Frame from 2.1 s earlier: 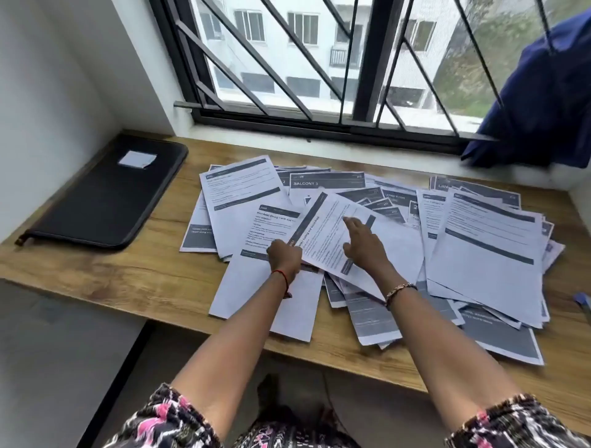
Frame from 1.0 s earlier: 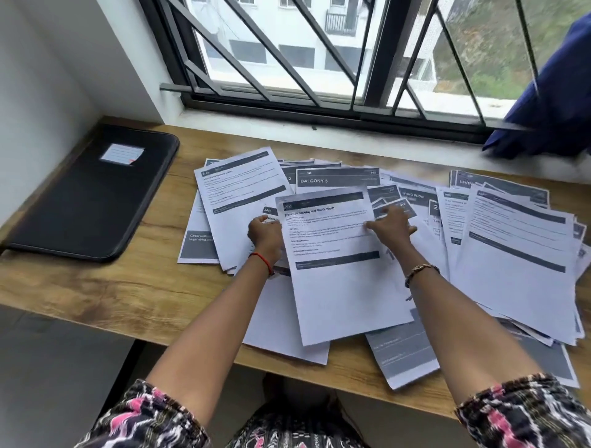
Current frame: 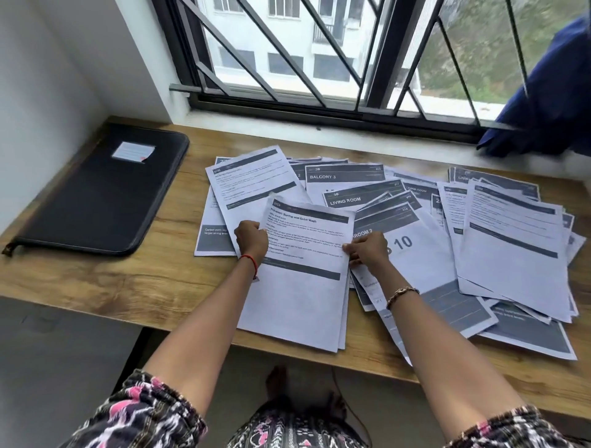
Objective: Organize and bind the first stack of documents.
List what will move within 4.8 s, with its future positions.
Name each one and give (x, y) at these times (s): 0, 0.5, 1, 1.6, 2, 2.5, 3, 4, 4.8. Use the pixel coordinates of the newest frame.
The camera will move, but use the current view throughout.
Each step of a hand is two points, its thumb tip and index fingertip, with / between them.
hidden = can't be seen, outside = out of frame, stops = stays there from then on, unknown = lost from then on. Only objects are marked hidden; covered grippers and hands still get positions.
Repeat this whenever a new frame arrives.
stack of white printed instruction sheets: (300, 271) (279, 233) (275, 221) (287, 212) (280, 204) (269, 202) (251, 182) (367, 214) (377, 220)
teal pen: hidden hidden hidden (303, 262) (303, 262) (303, 262) (303, 262) hidden (322, 261)
left hand: (261, 232)/(266, 232) (231, 212)/(236, 213) (230, 208)/(225, 204) (224, 204)/(219, 202) (228, 201)/(225, 203) (219, 190)/(220, 176) (199, 174)/(201, 160) (294, 219)/(300, 223) (310, 232)/(308, 242)
right hand: (342, 251)/(348, 250) (316, 218)/(326, 215) (310, 209)/(303, 195) (319, 195)/(311, 183) (313, 189)/(303, 180) (303, 192)/(296, 182) (283, 180)/(285, 172) (391, 232)/(397, 214) (403, 234)/(405, 216)

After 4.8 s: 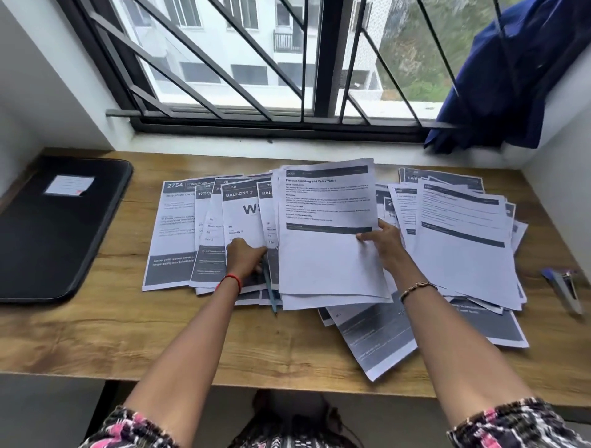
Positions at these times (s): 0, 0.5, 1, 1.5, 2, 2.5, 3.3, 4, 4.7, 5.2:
stack of white printed instruction sheets: (331, 231) (325, 241) (321, 233) (319, 222) (333, 224) (319, 220) (313, 208) (317, 196) (328, 220) (352, 255)
teal pen: (270, 285) (255, 275) (248, 226) (259, 192) (264, 168) (269, 148) stops
left hand: (263, 251)/(261, 262) (246, 244)/(246, 256) (228, 230)/(227, 225) (240, 200)/(250, 204) (244, 179)/(253, 179) (275, 198)/(283, 195) (271, 193)/(268, 171) (266, 195)/(264, 178) (287, 208)/(285, 194) (313, 237)/(309, 221)
right hand: (356, 242)/(357, 224) (352, 248)/(353, 229) (350, 242)/(350, 225) (344, 230)/(348, 215) (355, 233)/(360, 220) (342, 232)/(347, 218) (351, 206)/(353, 200) (347, 203)/(349, 193) (361, 212)/(366, 201) (382, 250)/(388, 235)

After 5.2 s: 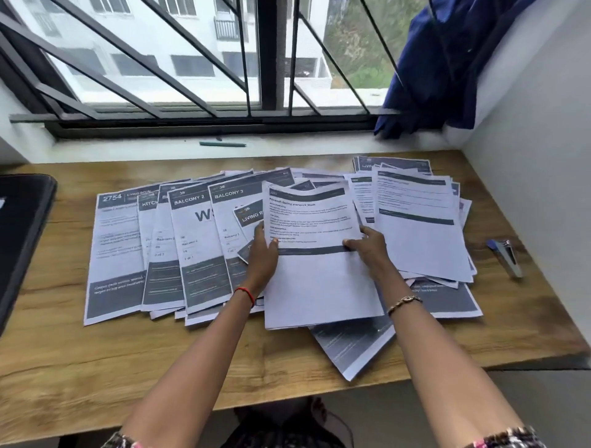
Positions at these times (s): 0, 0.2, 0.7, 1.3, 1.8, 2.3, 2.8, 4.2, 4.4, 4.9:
stack of white printed instruction sheets: (316, 251) (325, 249) (337, 255) (397, 252) (442, 229) (434, 221) (426, 221) (429, 225) (430, 224) (425, 221)
left hand: (274, 238)/(269, 222) (283, 234)/(279, 217) (295, 234)/(295, 216) (348, 215)/(359, 220) (381, 220)/(380, 216) (378, 207)/(381, 209) (393, 210)/(387, 190) (358, 214)/(353, 210) (358, 208)/(359, 206) (393, 204)/(377, 188)
right hand: (345, 242)/(348, 227) (352, 242)/(354, 230) (368, 248)/(372, 238) (428, 252)/(434, 244) (471, 233)/(476, 225) (460, 223)/(463, 216) (453, 220)/(455, 215) (456, 223)/(461, 219) (454, 222)/(462, 217) (449, 218)/(449, 212)

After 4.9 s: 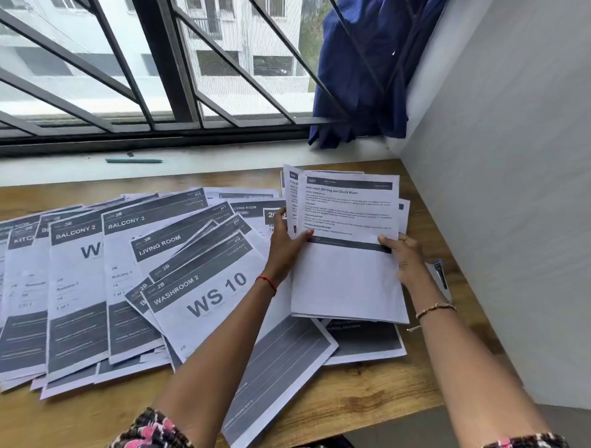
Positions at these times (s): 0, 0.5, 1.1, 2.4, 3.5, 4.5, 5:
stack of white printed instruction sheets: (349, 245) (330, 238) (393, 236) (336, 229) (370, 210) (363, 237) (350, 245)
left hand: (310, 229)/(294, 210) (295, 215)/(283, 196) (304, 237)/(294, 225) (297, 232)/(294, 210) (250, 217)/(255, 216) (286, 250)/(274, 248) (269, 241)/(270, 244)
right hand: (376, 239)/(378, 231) (356, 232)/(358, 223) (413, 247)/(420, 243) (361, 219)/(366, 210) (384, 223)/(384, 216) (384, 242)/(389, 234) (377, 244)/(380, 236)

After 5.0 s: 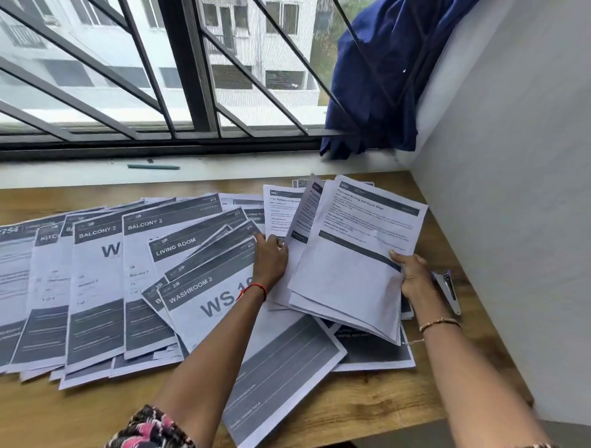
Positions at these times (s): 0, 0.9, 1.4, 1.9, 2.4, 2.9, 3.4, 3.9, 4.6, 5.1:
stack of white printed instruction sheets: (358, 253) (301, 237) (228, 225) (137, 215) (150, 213) (142, 226) (170, 293) (171, 296) (43, 294) (30, 298)
left hand: (280, 246)/(280, 250) (262, 238)/(254, 216) (179, 234)/(160, 206) (94, 231)/(70, 210) (94, 228)/(85, 211) (64, 222)/(56, 201) (112, 287)/(95, 261) (110, 288)/(105, 267) outside outside
right hand: (385, 253)/(389, 246) (328, 220)/(337, 214) (258, 206)/(265, 198) (160, 210)/(181, 203) (173, 215)/(182, 210) (184, 198)/(203, 187) (214, 268)/(224, 254) (214, 270)/(215, 261) (105, 271)/(106, 260) (84, 271)/(91, 253)

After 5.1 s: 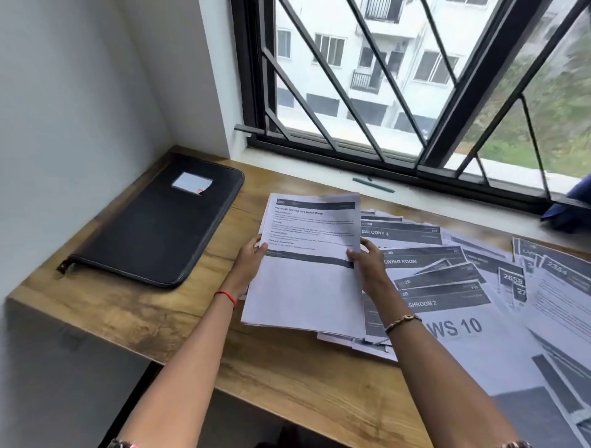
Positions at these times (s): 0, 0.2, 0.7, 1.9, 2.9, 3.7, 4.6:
stack of white printed instruction sheets: (307, 260) (326, 261) (397, 278) (500, 293) (510, 332) (486, 302) (447, 268)
grey and white WASHROOM 2 / WS 10 sheet: (466, 356) (466, 356) (466, 356) (466, 356) (469, 384) (455, 365) (455, 365)
left hand: (267, 245)/(272, 238) (285, 243)/(286, 228) (360, 255)/(356, 231) (439, 263)/(437, 264) (415, 303)/(406, 307) (385, 283)/(359, 272) (349, 263)/(318, 248)
right hand: (346, 255)/(348, 242) (363, 253)/(371, 240) (438, 272)/(445, 258) (538, 300)/(539, 290) (543, 345)/(547, 341) (514, 308)/(517, 301) (471, 272)/(475, 265)

